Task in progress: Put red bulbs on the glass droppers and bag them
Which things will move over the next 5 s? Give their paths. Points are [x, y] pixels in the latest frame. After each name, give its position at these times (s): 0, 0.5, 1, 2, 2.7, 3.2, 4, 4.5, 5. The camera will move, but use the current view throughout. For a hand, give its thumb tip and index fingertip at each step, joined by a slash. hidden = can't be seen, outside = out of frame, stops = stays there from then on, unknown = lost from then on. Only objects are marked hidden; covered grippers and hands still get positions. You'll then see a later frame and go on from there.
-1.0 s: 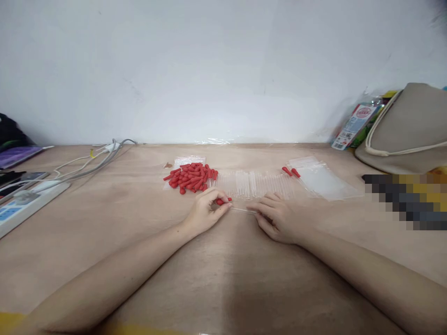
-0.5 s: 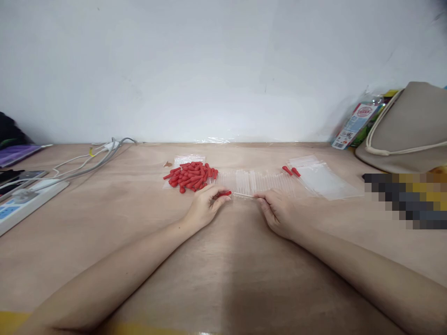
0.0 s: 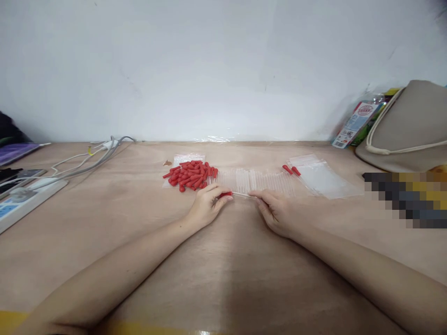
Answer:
red rubber bulb: [225, 195] [228, 198] [230, 204] [292, 160] [291, 165] [289, 167] hidden hidden hidden
glass dropper tube: [242, 195] [243, 199] [244, 203] [302, 169] [298, 178] hidden hidden hidden hidden
red rubber bulb: hidden hidden hidden hidden hidden hidden hidden [194, 172] [229, 192]
glass dropper tube: hidden hidden hidden hidden hidden hidden hidden [278, 181] [245, 192]
left hand: [231, 197]/[232, 194] [233, 200]/[236, 198] [235, 207]/[236, 205] [231, 202]/[234, 191] [230, 203]/[235, 198] [225, 193]/[225, 189] [199, 175]/[199, 175] [201, 170]/[203, 169] [230, 195]/[232, 193]
right hand: [258, 201]/[249, 197] [253, 202]/[247, 200] [255, 204]/[249, 204] [295, 170]/[299, 177] [293, 177]/[302, 179] [291, 183]/[294, 188] [291, 177]/[300, 182] [276, 175]/[274, 174] [259, 196]/[250, 194]

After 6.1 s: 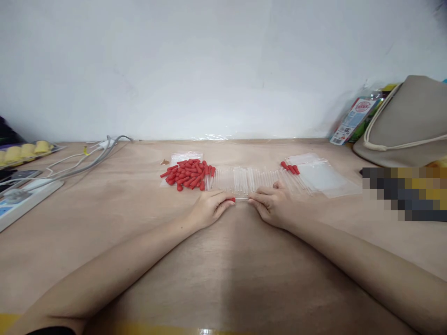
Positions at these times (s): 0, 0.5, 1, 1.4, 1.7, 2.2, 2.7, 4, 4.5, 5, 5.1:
red rubber bulb: [230, 199] [230, 202] [229, 197] [287, 160] [294, 167] [294, 167] hidden hidden hidden hidden hidden
glass dropper tube: [243, 199] [242, 202] [242, 196] [297, 170] [301, 177] hidden hidden hidden hidden hidden hidden
glass dropper tube: hidden hidden hidden hidden hidden hidden [278, 174] [244, 197] stops
left hand: [233, 202]/[236, 200] [234, 205]/[236, 204] [234, 202]/[236, 194] [231, 200]/[234, 186] [231, 201]/[234, 189] [210, 177]/[204, 175] [196, 174]/[188, 182] [234, 200]/[237, 199] stops
right hand: [252, 200]/[249, 202] [249, 202]/[252, 208] [248, 197]/[248, 199] [293, 171]/[295, 175] [296, 177]/[301, 176] [291, 180]/[296, 184] [277, 171]/[278, 171] [253, 198]/[247, 198] [253, 199]/[253, 204] [247, 199]/[249, 205] [247, 200]/[250, 205]

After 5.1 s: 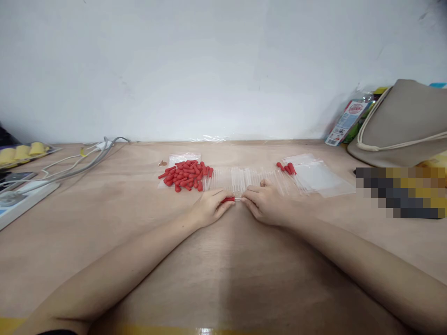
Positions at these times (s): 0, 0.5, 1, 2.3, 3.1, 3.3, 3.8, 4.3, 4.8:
red rubber bulb: [229, 199] [283, 160] [290, 167] hidden hidden hidden hidden hidden hidden
glass dropper tube: [240, 198] [293, 169] [297, 178] hidden hidden hidden hidden hidden hidden
red rubber bulb: hidden hidden hidden [192, 179] [226, 192] [225, 191] [230, 200] stops
glass dropper tube: hidden hidden hidden [265, 184] [242, 190] [241, 193] [243, 199] stops
left hand: [234, 203]/[236, 201] [230, 200]/[235, 188] [230, 200]/[234, 192] [193, 182]/[191, 184] [229, 194]/[230, 191] [229, 194]/[230, 191] [233, 203]/[235, 201] [236, 208]/[236, 205] [234, 205]/[238, 197]
right hand: [244, 200]/[247, 205] [288, 167]/[294, 174] [285, 173]/[295, 180] [266, 180]/[269, 183] [252, 193]/[246, 192] [251, 197]/[245, 197] [253, 199]/[248, 202] [249, 202]/[252, 208] [247, 201]/[253, 205]

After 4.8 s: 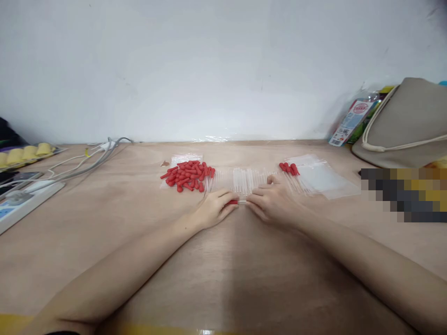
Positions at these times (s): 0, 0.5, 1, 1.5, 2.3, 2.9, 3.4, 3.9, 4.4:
red rubber bulb: [233, 202] [290, 161] [290, 165] hidden hidden hidden hidden hidden hidden
glass dropper tube: [244, 202] [300, 171] [297, 177] hidden hidden hidden hidden hidden hidden
red rubber bulb: hidden hidden hidden hidden [192, 168] [236, 197] [235, 200] [230, 191] [232, 199]
glass dropper tube: hidden hidden hidden hidden [260, 178] [253, 185] [251, 188] [246, 192] [245, 199]
left hand: [236, 205]/[240, 197] [232, 202]/[236, 186] [232, 201]/[233, 188] [200, 177]/[194, 177] [193, 172]/[191, 175] [227, 197]/[227, 197] [238, 202]/[238, 201] [232, 194]/[232, 193] [235, 200]/[238, 199]
right hand: [249, 202]/[255, 206] [297, 168]/[301, 177] [288, 176]/[294, 180] unknown

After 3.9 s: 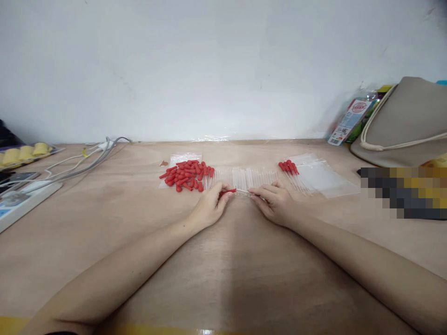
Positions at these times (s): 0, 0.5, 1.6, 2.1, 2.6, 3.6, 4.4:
red rubber bulb: [229, 191] [231, 198] [233, 204] [242, 184] [286, 164] hidden hidden
glass dropper tube: [245, 192] [244, 198] [244, 204] [259, 189] [292, 176] hidden hidden
left hand: [231, 194]/[232, 193] [235, 200]/[237, 198] [238, 207]/[240, 205] [235, 201]/[237, 186] [236, 206]/[241, 200] [205, 173]/[203, 174] [188, 173]/[185, 174]
right hand: [254, 197]/[249, 193] [253, 201]/[245, 199] [247, 204]/[250, 209] [261, 188]/[264, 195] [283, 174]/[286, 173] [278, 177]/[280, 182] [263, 182]/[268, 185]

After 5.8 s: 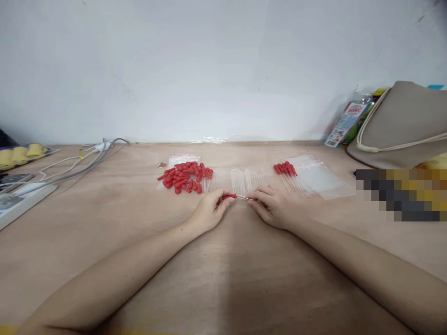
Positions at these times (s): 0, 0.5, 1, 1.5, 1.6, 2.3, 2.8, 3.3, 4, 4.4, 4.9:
red rubber bulb: [229, 196] [233, 206] [233, 207] [233, 205] [232, 205] [273, 159] [287, 166] hidden hidden hidden hidden
glass dropper tube: [244, 197] [245, 204] [244, 206] [245, 205] [246, 206] [282, 172] [293, 176] hidden hidden hidden hidden
red rubber bulb: hidden hidden hidden hidden hidden hidden hidden hidden hidden [188, 170] [219, 181]
glass dropper tube: hidden hidden hidden hidden hidden hidden hidden hidden [269, 173] [264, 178] [253, 182]
left hand: [233, 199]/[234, 198] [237, 207]/[240, 208] [237, 210]/[239, 208] [237, 208]/[238, 206] [237, 207]/[239, 207] [235, 209]/[237, 191] [235, 209]/[238, 205] [216, 183]/[214, 184] [191, 173]/[190, 171] [190, 172]/[190, 171] [218, 178]/[215, 173]
right hand: [251, 202]/[246, 201] [252, 203]/[247, 206] [248, 205]/[247, 208] [251, 203]/[249, 207] [252, 204]/[249, 208] [276, 173]/[279, 178] [281, 174]/[289, 182] [276, 182]/[279, 191] [272, 176]/[273, 181] [264, 181]/[265, 181] [260, 186]/[257, 187]

